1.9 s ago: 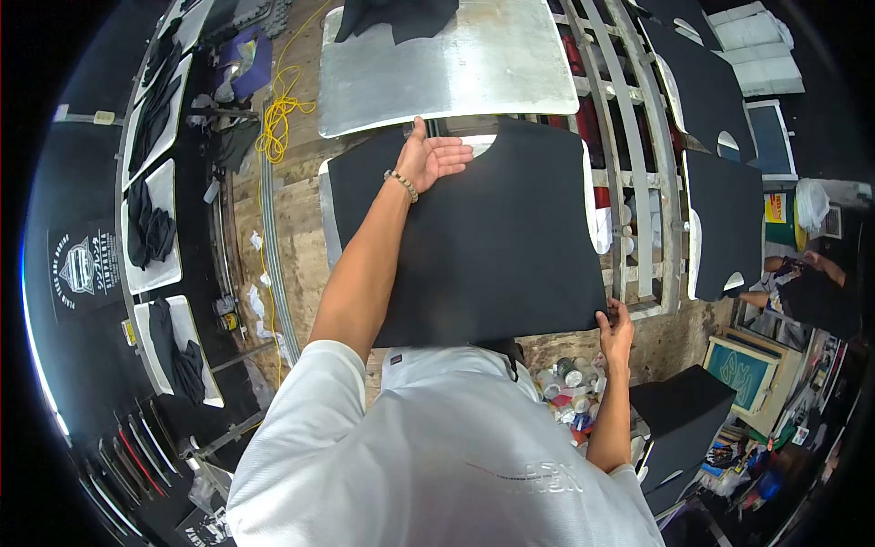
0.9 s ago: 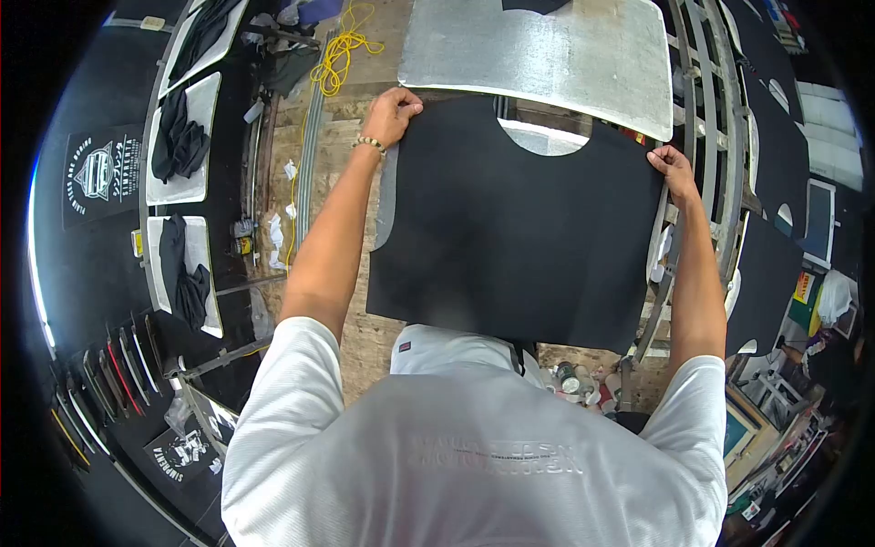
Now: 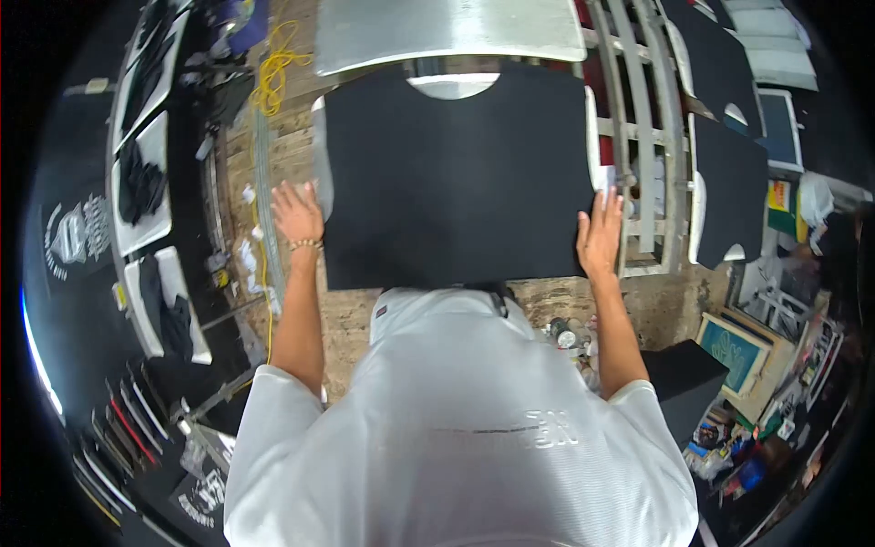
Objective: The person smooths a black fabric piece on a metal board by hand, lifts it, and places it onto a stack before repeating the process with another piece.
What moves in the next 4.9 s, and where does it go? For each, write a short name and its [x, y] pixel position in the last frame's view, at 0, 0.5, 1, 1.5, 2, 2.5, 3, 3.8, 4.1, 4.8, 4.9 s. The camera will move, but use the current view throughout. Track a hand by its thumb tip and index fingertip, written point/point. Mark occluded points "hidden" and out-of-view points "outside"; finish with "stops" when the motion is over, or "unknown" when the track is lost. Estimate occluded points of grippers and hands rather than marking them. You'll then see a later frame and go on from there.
left hand: [314, 184]/[285, 181] [322, 255]/[322, 261] [475, 241]/[450, 208] [371, 230]/[334, 204] [361, 228]/[323, 206] [352, 222]/[313, 208] [353, 220]/[318, 209] [336, 165]/[293, 154] [350, 174]/[308, 154] [358, 179]/[322, 154] [357, 179]/[322, 153]
right hand: [584, 210]/[604, 187] [600, 234]/[601, 222] [495, 246]/[517, 210] [542, 227]/[582, 200] [551, 222]/[591, 200] [553, 222]/[590, 199] [556, 220]/[590, 198] [496, 240]/[527, 213] [498, 239]/[528, 212] unknown

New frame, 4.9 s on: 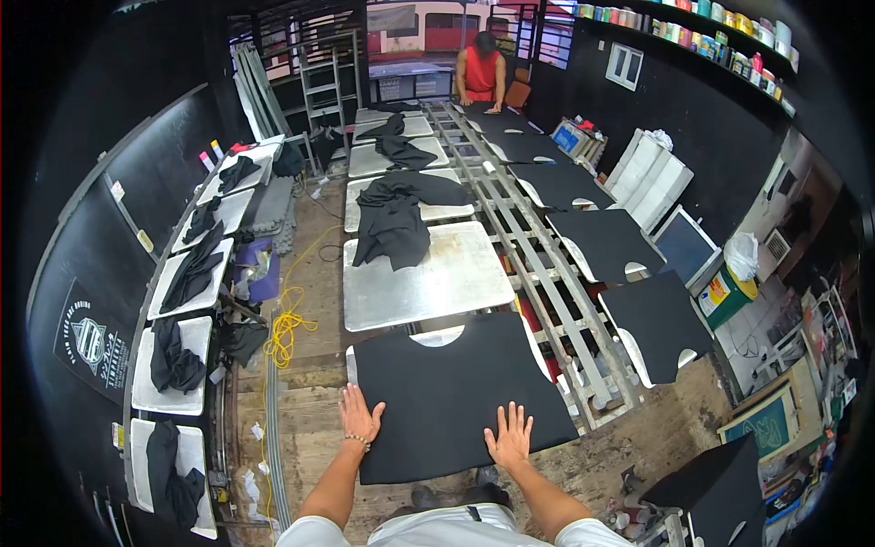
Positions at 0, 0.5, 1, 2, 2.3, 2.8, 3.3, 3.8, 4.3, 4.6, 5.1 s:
left hand: [382, 401]/[354, 384] [382, 401]/[354, 384] [357, 393]/[329, 383] [362, 394]/[335, 380] [365, 397]/[338, 382] [366, 398]/[338, 384] [369, 401]/[341, 386] [430, 443]/[405, 415] [423, 443]/[398, 419] stops

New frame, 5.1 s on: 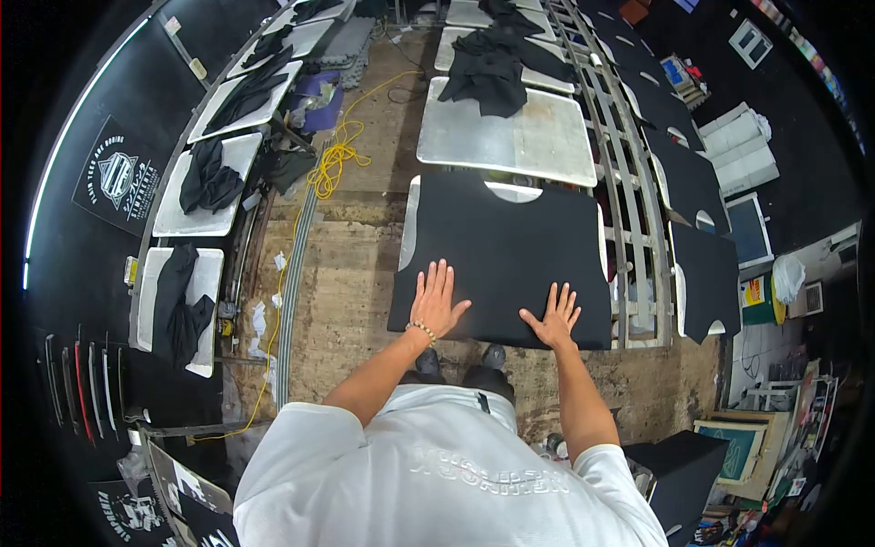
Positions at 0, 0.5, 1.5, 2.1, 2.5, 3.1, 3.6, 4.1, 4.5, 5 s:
left hand: [468, 300]/[448, 265] [476, 274]/[457, 240] [460, 281]/[428, 248] [456, 287]/[433, 254] [456, 284]/[432, 250] [456, 287]/[432, 253] [455, 287]/[432, 254] [456, 287]/[432, 254] [456, 293]/[441, 263] [405, 242]/[374, 218]
right hand: [520, 310]/[558, 281] [481, 299]/[499, 269] unknown

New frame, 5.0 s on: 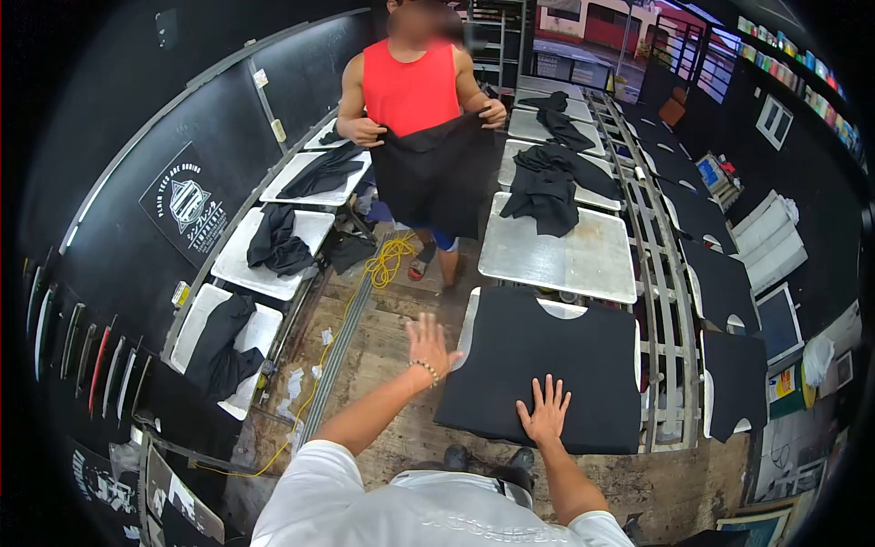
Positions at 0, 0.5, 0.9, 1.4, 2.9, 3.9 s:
left hand: [462, 346]/[436, 320] [458, 401]/[435, 380] [416, 450]/[408, 447] [419, 461]/[415, 460] [431, 401]/[436, 405] [438, 415]/[444, 418]

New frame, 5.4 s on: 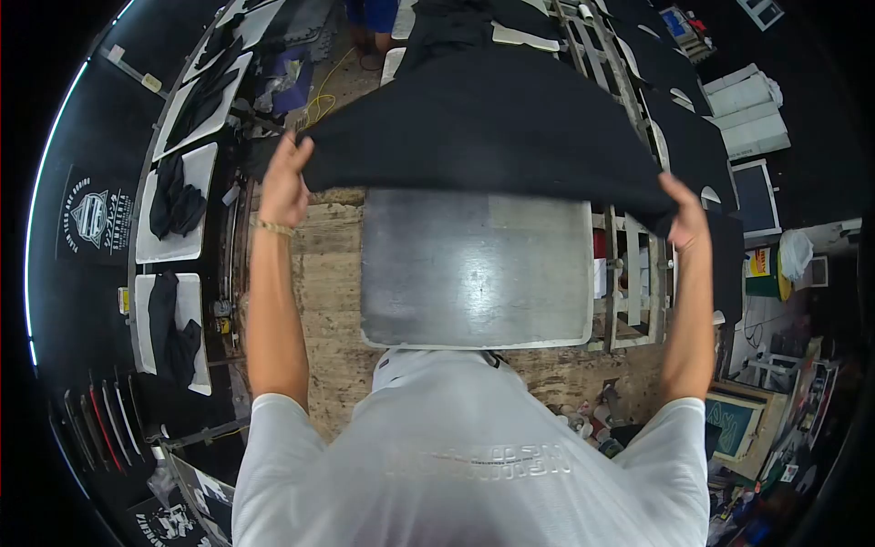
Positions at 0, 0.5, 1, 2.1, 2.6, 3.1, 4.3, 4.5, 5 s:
black fabric shirt panel: [485, 123] [478, 200] [481, 256] [476, 308] [481, 307] [478, 313] [478, 312] [478, 307] [480, 303]
left hand: [305, 134]/[313, 120] [342, 238]/[350, 230] [347, 306]/[351, 305] [361, 366]/[363, 365] [365, 373]/[367, 372] [366, 378]/[367, 376] [367, 381]/[369, 380] stops
right hand: [675, 164]/[651, 157] [608, 242]/[592, 245] [597, 315]/[587, 312] [586, 364]/[578, 358] [582, 367]/[575, 362] [580, 370]/[573, 364] [582, 372]/[575, 368] stops

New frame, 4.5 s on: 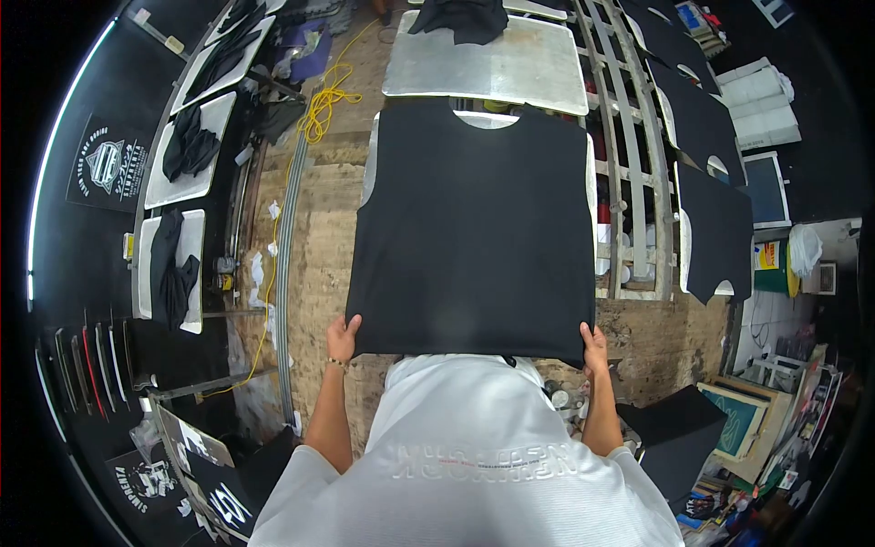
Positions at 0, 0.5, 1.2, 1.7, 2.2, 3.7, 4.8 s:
black fabric shirt panel: [476, 231] [477, 230] [493, 206] [488, 198] [478, 192] [478, 197] [481, 199]
left hand: [358, 313]/[358, 316] [358, 316]/[359, 320] [449, 102]/[480, 124] [459, 90]/[470, 109] [410, 105]/[405, 109] [360, 241]/[367, 249] [348, 261]/[348, 270]
right hand: [584, 320]/[577, 319] [583, 323]/[577, 322] [575, 324]/[575, 329] [582, 332]/[584, 331] [584, 138]/[592, 132] [589, 280]/[591, 280] [594, 280]/[597, 286]

